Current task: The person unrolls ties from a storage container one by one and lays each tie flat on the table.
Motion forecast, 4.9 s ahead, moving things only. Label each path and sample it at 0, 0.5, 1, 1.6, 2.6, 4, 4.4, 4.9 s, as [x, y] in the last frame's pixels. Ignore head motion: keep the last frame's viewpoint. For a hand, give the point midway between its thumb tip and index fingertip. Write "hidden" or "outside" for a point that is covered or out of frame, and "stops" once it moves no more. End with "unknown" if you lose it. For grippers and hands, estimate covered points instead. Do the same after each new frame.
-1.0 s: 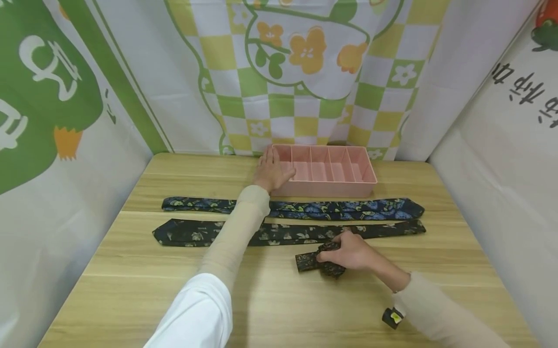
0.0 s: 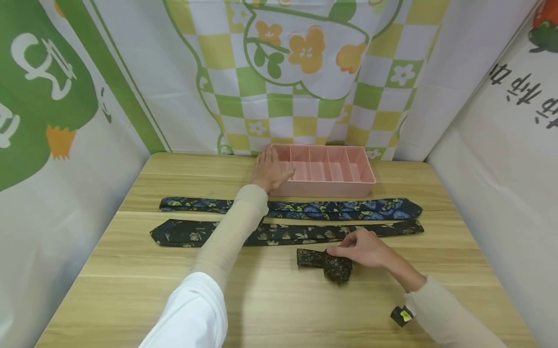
dark tie with small brown floral pattern: [331, 264] [332, 263] [331, 265] [325, 262] [345, 259] [324, 261] [331, 261] [337, 261]
left hand: [277, 156] [281, 167] [301, 241] [302, 257] [302, 257] [283, 258] stops
right hand: [325, 250] [334, 243] [321, 252] [313, 255] [351, 251] [326, 253] [343, 252] [360, 251]

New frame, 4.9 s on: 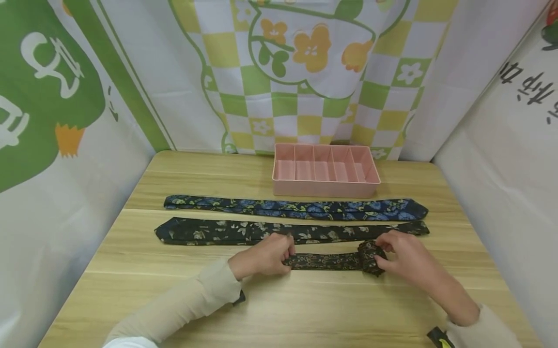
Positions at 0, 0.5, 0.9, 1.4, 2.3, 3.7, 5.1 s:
dark tie with small brown floral pattern: [340, 261] [325, 261] [325, 261] [333, 261] [316, 261] [313, 263] [305, 263]
left hand: [285, 260] [275, 261] [272, 261] [270, 261] [253, 262] [236, 263] [219, 266]
right hand: [364, 251] [338, 250] [348, 251] [366, 250] [347, 252] [355, 251] [363, 252]

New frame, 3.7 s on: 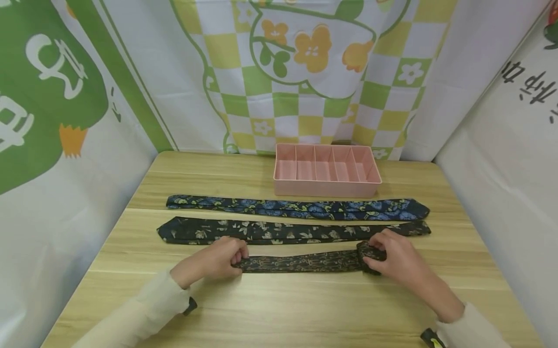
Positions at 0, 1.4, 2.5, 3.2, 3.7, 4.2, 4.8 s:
dark tie with small brown floral pattern: [314, 262] [306, 262] [303, 262] [298, 261] [296, 262] stops
left hand: [238, 262] [221, 265] [213, 266] [202, 265] [199, 265] [195, 265] [192, 264]
right hand: [356, 251] [364, 251] [360, 250] [359, 247] [360, 251] [370, 251] [357, 252]

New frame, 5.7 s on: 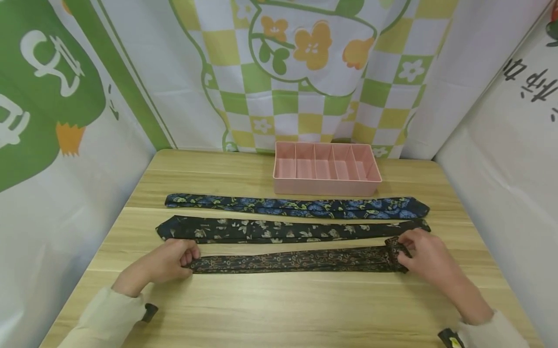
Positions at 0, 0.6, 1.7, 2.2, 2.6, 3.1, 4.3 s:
dark tie with small brown floral pattern: [298, 260] [295, 261] [289, 260] stops
left hand: [189, 264] [183, 264] [170, 265] [163, 263] [161, 262] [158, 262] [149, 260]
right hand: [388, 248] [376, 245] [374, 248] [383, 248] [383, 248] [380, 249] [395, 249]

